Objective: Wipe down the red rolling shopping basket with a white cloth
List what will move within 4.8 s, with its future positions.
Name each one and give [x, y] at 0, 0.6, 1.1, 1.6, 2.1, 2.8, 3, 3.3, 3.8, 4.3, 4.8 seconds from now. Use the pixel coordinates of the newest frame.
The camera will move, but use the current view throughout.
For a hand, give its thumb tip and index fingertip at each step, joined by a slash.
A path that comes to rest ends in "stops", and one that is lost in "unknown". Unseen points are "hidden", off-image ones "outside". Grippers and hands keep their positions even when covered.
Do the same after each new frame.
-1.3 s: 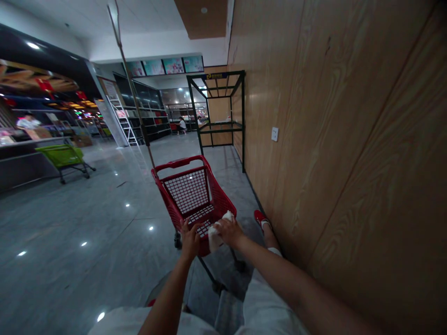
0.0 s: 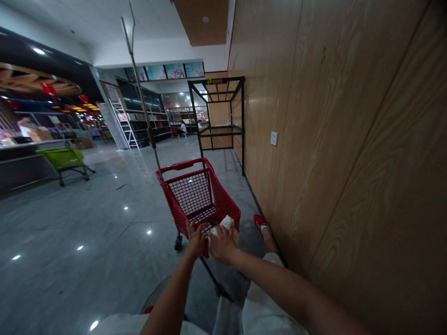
red rolling shopping basket: [198, 207] [201, 205] [202, 205] [203, 205] [203, 207] [206, 205] [208, 205] [211, 205] stops
white cloth: [224, 227] [231, 221] [234, 223] [222, 233] [227, 228] [227, 230] [224, 235] [243, 224] [226, 237] [234, 233] [247, 224]
left hand: [202, 235]/[208, 225] [208, 229]/[209, 222] [211, 239]/[209, 237] [206, 240]/[209, 237] [208, 238]/[211, 236] [208, 241]/[213, 238] [210, 243]/[213, 239] [217, 241]/[216, 240] [213, 244]/[215, 240] [214, 242]/[219, 239] [220, 243]/[221, 241]
right hand: [211, 246]/[209, 233] [218, 241]/[219, 226] [231, 227]/[228, 221] [221, 236]/[216, 229] [211, 248]/[211, 232] [214, 240]/[211, 236] [223, 240]/[218, 234] [239, 231]/[236, 225] [227, 243]/[220, 235] [220, 251]/[218, 236] [248, 236]/[242, 224]

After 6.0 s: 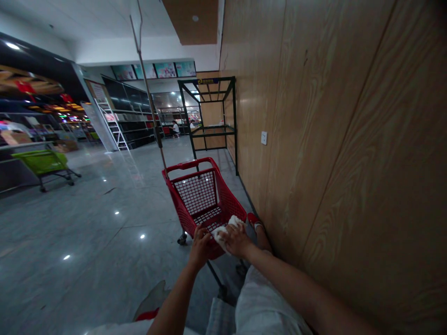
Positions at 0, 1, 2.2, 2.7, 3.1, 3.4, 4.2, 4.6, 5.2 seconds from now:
white cloth: [226, 230] [241, 223] [229, 232] [231, 230] [234, 228] [222, 244] [230, 237] [227, 234] [226, 235]
right hand: [226, 243]/[220, 234] [237, 239]/[233, 227] [222, 250]/[215, 238] [196, 250]/[192, 248] [199, 260]/[196, 248] [221, 245]/[222, 233] [232, 236]/[223, 231] [217, 252]/[217, 236] [224, 242]/[220, 233]

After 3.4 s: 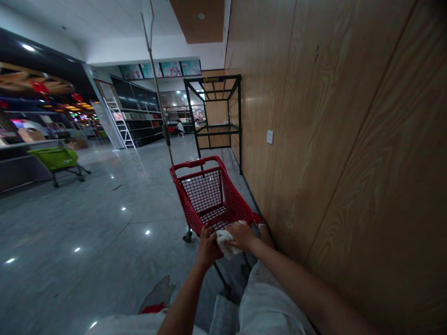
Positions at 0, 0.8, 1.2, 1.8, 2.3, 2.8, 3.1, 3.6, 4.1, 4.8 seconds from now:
white cloth: [226, 242] [234, 236] [231, 232] [230, 233] [233, 233] [227, 238] [242, 228] [225, 235] [230, 234] [237, 231]
left hand: [219, 244]/[220, 238] [220, 243]/[220, 240] [219, 243]/[221, 238] [215, 243]/[216, 238] [218, 252]/[212, 246] [217, 246]/[212, 246] [220, 245]/[213, 245] [218, 246]/[214, 242] [219, 243]/[215, 242] [222, 243]/[217, 244]
right hand: [225, 243]/[226, 231] [235, 234]/[227, 229] [221, 249]/[221, 234] [227, 240]/[223, 231] [229, 238]/[228, 231] [222, 243]/[221, 238] [237, 233]/[237, 228] [222, 241]/[218, 235] [223, 237]/[221, 234] [230, 235]/[226, 232]

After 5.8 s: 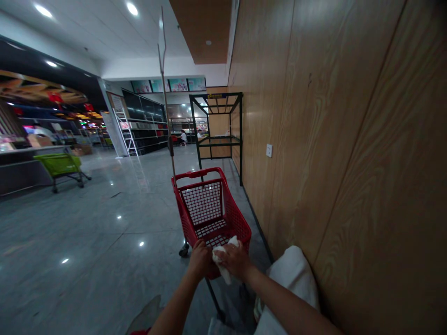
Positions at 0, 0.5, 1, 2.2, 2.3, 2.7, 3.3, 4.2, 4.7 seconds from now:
white cloth: [223, 254] [227, 253] [243, 243] [241, 243] [242, 243] [226, 252] [228, 250] [246, 234] [230, 245]
right hand: [220, 261]/[215, 252] [217, 260]/[216, 252] [236, 250]/[233, 244] [238, 246]/[234, 242] [236, 247]/[233, 243] [222, 258]/[219, 251] [225, 257]/[218, 248] [246, 242]/[236, 236] [231, 256]/[220, 248]

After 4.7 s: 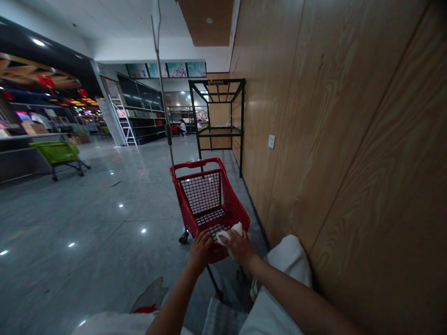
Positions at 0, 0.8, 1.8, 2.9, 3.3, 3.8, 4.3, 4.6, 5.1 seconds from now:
red rolling shopping basket: [208, 208] [209, 205] [213, 192] [215, 187] stops
white cloth: [229, 234] [238, 222] [232, 209] [225, 205] [242, 199] [234, 203] [232, 204] [239, 202] [239, 201]
left hand: [214, 246]/[215, 241] [210, 237]/[213, 233] [209, 221]/[212, 219] [214, 212]/[217, 208] [214, 211]/[218, 210] [216, 211]/[219, 211] stops
right hand: [230, 243]/[220, 236] [240, 230]/[231, 221] [231, 216]/[225, 210] [220, 211]/[214, 205] [239, 204]/[232, 198] [233, 206]/[226, 201] [231, 208]/[223, 203] [236, 206]/[230, 201] [237, 204]/[232, 199]

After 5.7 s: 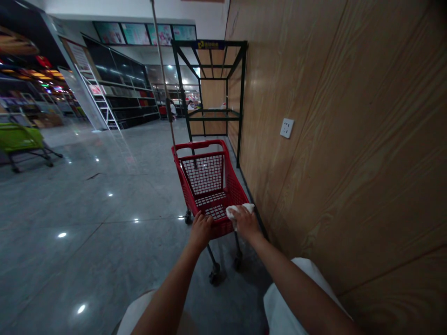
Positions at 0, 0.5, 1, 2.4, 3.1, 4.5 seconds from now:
white cloth: [238, 211] [223, 216] [227, 218] [240, 216] [241, 215] [229, 227]
right hand: [236, 218]/[228, 210] [221, 227]/[210, 218] [224, 227]/[215, 218] [236, 223]/[228, 213] [240, 224]/[229, 214] [227, 237]/[215, 228]

